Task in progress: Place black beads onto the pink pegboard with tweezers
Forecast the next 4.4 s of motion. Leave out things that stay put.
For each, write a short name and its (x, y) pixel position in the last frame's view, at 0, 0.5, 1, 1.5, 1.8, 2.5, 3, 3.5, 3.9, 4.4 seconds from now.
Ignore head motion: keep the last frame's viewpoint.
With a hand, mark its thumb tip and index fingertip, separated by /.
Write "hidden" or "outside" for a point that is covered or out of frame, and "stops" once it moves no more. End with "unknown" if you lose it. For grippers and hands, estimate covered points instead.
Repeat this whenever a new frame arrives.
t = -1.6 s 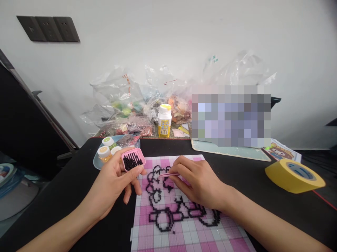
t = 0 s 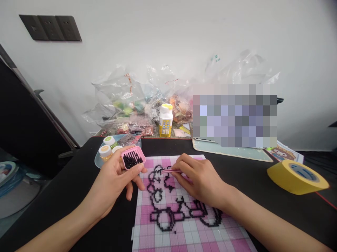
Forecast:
small pink tray of black beads: (133, 158) (133, 158) (133, 158) (133, 158) (135, 159) (137, 160) (136, 159) (140, 166) (136, 161) (137, 162)
left hand: (147, 161)/(139, 153) (148, 162)/(139, 153) (147, 161)/(139, 153) (147, 161)/(139, 152) (149, 162)/(140, 152) (151, 165)/(142, 151) (150, 163)/(141, 151) (154, 171)/(148, 159) (152, 168)/(142, 154) (152, 168)/(142, 153)
right hand: (174, 170)/(174, 172) (172, 173)/(173, 174) (172, 174)/(173, 176) (172, 176)/(172, 177) (172, 177)/(172, 178) (173, 174)/(172, 175) (173, 175)/(171, 176) (175, 172)/(173, 173) (175, 170)/(174, 172) (172, 172)/(172, 174)

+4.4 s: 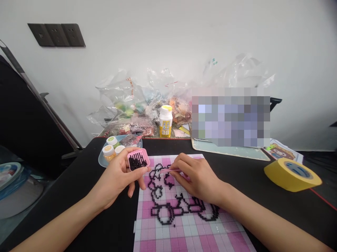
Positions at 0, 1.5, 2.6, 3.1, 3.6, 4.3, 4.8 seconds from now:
pink tweezers: (170, 170) (171, 168) (176, 167) (174, 168) (171, 171) (171, 172) (172, 170)

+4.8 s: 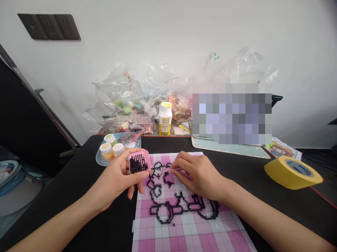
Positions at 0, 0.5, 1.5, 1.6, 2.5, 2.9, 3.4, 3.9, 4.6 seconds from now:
small pink tray of black beads: (139, 163) (139, 163) (139, 162) (139, 162) (142, 166) (143, 168) (147, 174) (149, 177) (140, 164)
pink tweezers: (172, 169) (169, 175) (168, 173) (168, 173) (170, 168) (167, 171) (166, 174) (166, 171) (169, 168)
left hand: (153, 169)/(146, 154) (154, 170)/(146, 154) (153, 170)/(146, 155) (152, 170)/(145, 155) (155, 174)/(148, 158) (157, 179)/(151, 161) (160, 188)/(154, 168) (161, 193)/(156, 169) (154, 171)/(147, 158)
right hand: (173, 169)/(174, 170) (170, 175)/(170, 176) (169, 173)/(170, 175) (169, 174)/(170, 175) (172, 167)/(170, 167) (170, 171)/(168, 170) (169, 175)/(165, 172) (170, 171)/(166, 169) (173, 169)/(170, 169)

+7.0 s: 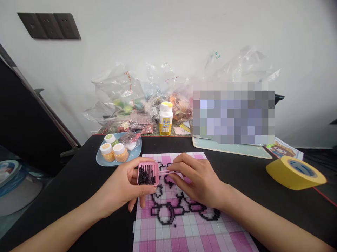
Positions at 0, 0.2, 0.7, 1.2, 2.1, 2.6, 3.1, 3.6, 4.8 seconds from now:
small pink tray of black beads: (148, 174) (148, 174) (148, 174) (143, 167) (140, 162) stops
pink tweezers: (168, 172) (168, 173) (168, 172) (174, 162) (172, 168) stops
left hand: (160, 186)/(155, 162) (161, 188)/(156, 163) (160, 187)/(156, 164) (157, 173)/(151, 158) (153, 169)/(146, 156) stops
right hand: (172, 173)/(169, 171) (172, 173)/(169, 172) (172, 172)/(170, 172) (177, 162)/(175, 163) (174, 168)/(174, 170) (172, 169)/(171, 170) (172, 168)/(172, 169) (174, 167)/(173, 169) (172, 168)/(171, 170)

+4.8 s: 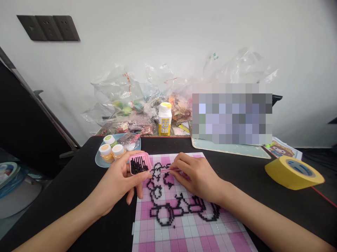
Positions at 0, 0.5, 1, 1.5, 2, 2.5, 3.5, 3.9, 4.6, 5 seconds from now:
small pink tray of black beads: (140, 165) (140, 164) (140, 164) (140, 164) (141, 165) (140, 165) (143, 168) (147, 175) (148, 176) (143, 168)
pink tweezers: (170, 170) (170, 170) (170, 170) (170, 170) (170, 170) (169, 170) (169, 163) (166, 171) (166, 169) (171, 168)
left hand: (154, 170)/(148, 157) (153, 170)/(147, 158) (153, 170)/(147, 158) (153, 171)/(147, 158) (155, 171)/(148, 158) (155, 170)/(148, 158) (157, 175)/(150, 159) (159, 187)/(154, 163) (160, 187)/(155, 164) (154, 175)/(148, 159)
right hand: (171, 169)/(171, 171) (171, 169)/(171, 171) (171, 169)/(171, 171) (172, 169)/(171, 171) (172, 169)/(171, 170) (172, 169)/(171, 170) (175, 165)/(168, 161) (171, 172)/(166, 170) (172, 170)/(166, 168) (172, 167)/(172, 169)

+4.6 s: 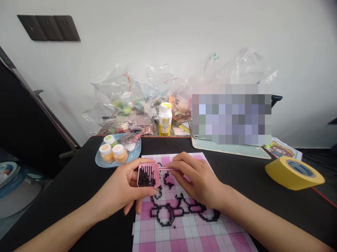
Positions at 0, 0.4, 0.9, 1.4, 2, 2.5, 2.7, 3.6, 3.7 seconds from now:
small pink tray of black beads: (148, 176) (143, 168) stops
left hand: (160, 187)/(155, 164) (155, 175)/(149, 159) stops
right hand: (173, 170)/(167, 168) (172, 167)/(173, 169) (173, 168)/(173, 171) (173, 168)/(174, 171) (172, 169)/(172, 171) stops

